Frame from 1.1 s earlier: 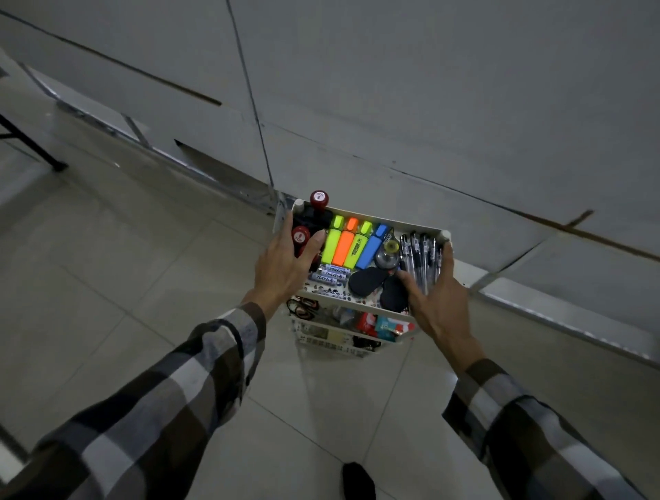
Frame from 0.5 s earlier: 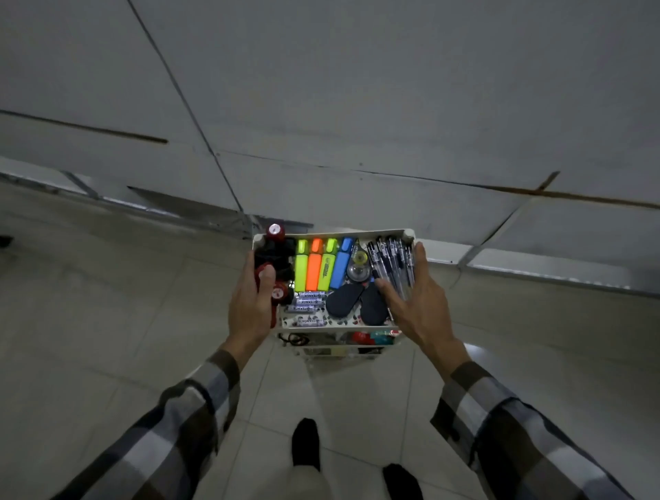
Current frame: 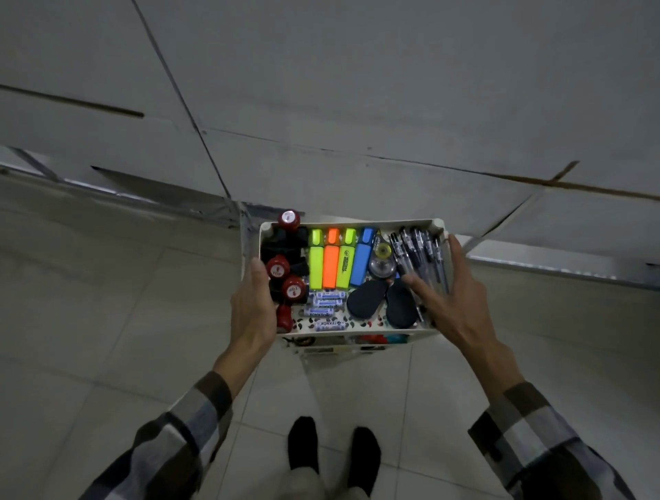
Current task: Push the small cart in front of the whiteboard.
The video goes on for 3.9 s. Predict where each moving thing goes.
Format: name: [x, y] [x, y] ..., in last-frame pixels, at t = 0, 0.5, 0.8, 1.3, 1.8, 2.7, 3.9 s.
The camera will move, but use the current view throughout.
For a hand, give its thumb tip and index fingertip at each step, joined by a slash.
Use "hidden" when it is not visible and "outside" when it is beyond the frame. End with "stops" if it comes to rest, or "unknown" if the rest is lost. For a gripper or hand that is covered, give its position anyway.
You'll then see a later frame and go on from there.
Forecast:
white four-tier cart: [351, 289] [363, 279] [368, 263] [381, 249] [397, 230] [414, 201] [408, 212]
left hand: [253, 260]/[282, 257] [279, 213]/[304, 223] [298, 182]/[320, 206] [312, 178]/[321, 188] [331, 161]/[334, 168] [363, 125]/[361, 137] [358, 119]/[359, 135]
right hand: [406, 277]/[446, 234] [404, 275]/[462, 238] [405, 264]/[469, 235] [426, 235]/[469, 197] [440, 211]/[473, 178] [460, 175]/[491, 149] [501, 150]/[499, 146]

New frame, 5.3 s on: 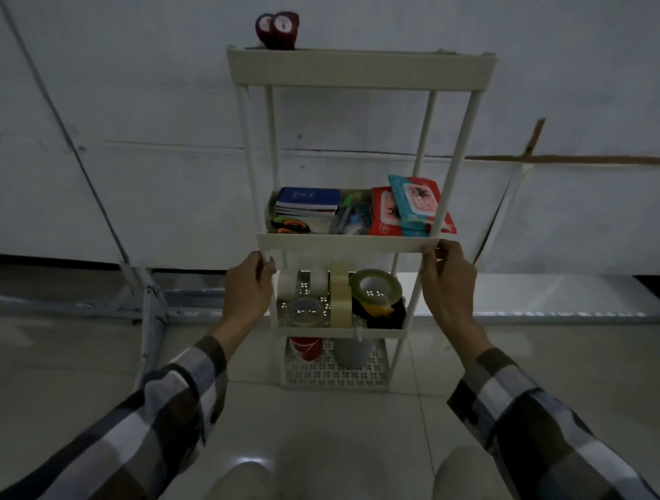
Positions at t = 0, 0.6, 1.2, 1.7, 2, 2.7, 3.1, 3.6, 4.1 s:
white four-tier cart: [351, 235] [344, 244] [344, 248] [343, 240] [344, 240] [346, 226] stops
left hand: [269, 261]/[272, 269] [268, 298]/[270, 290] [281, 352]/[281, 352] [284, 342]/[281, 342] [284, 341]/[282, 340] [273, 332]/[276, 328] [260, 183]/[246, 167] [262, 158]/[269, 172] [264, 159]/[270, 178]
right hand: [426, 244]/[433, 244] [402, 360]/[412, 346] [393, 358]/[397, 361] [391, 345]/[395, 348] [391, 342]/[395, 344] [402, 340]/[410, 331] [464, 173]/[471, 161] [443, 148]/[443, 155] [442, 148]/[442, 160]

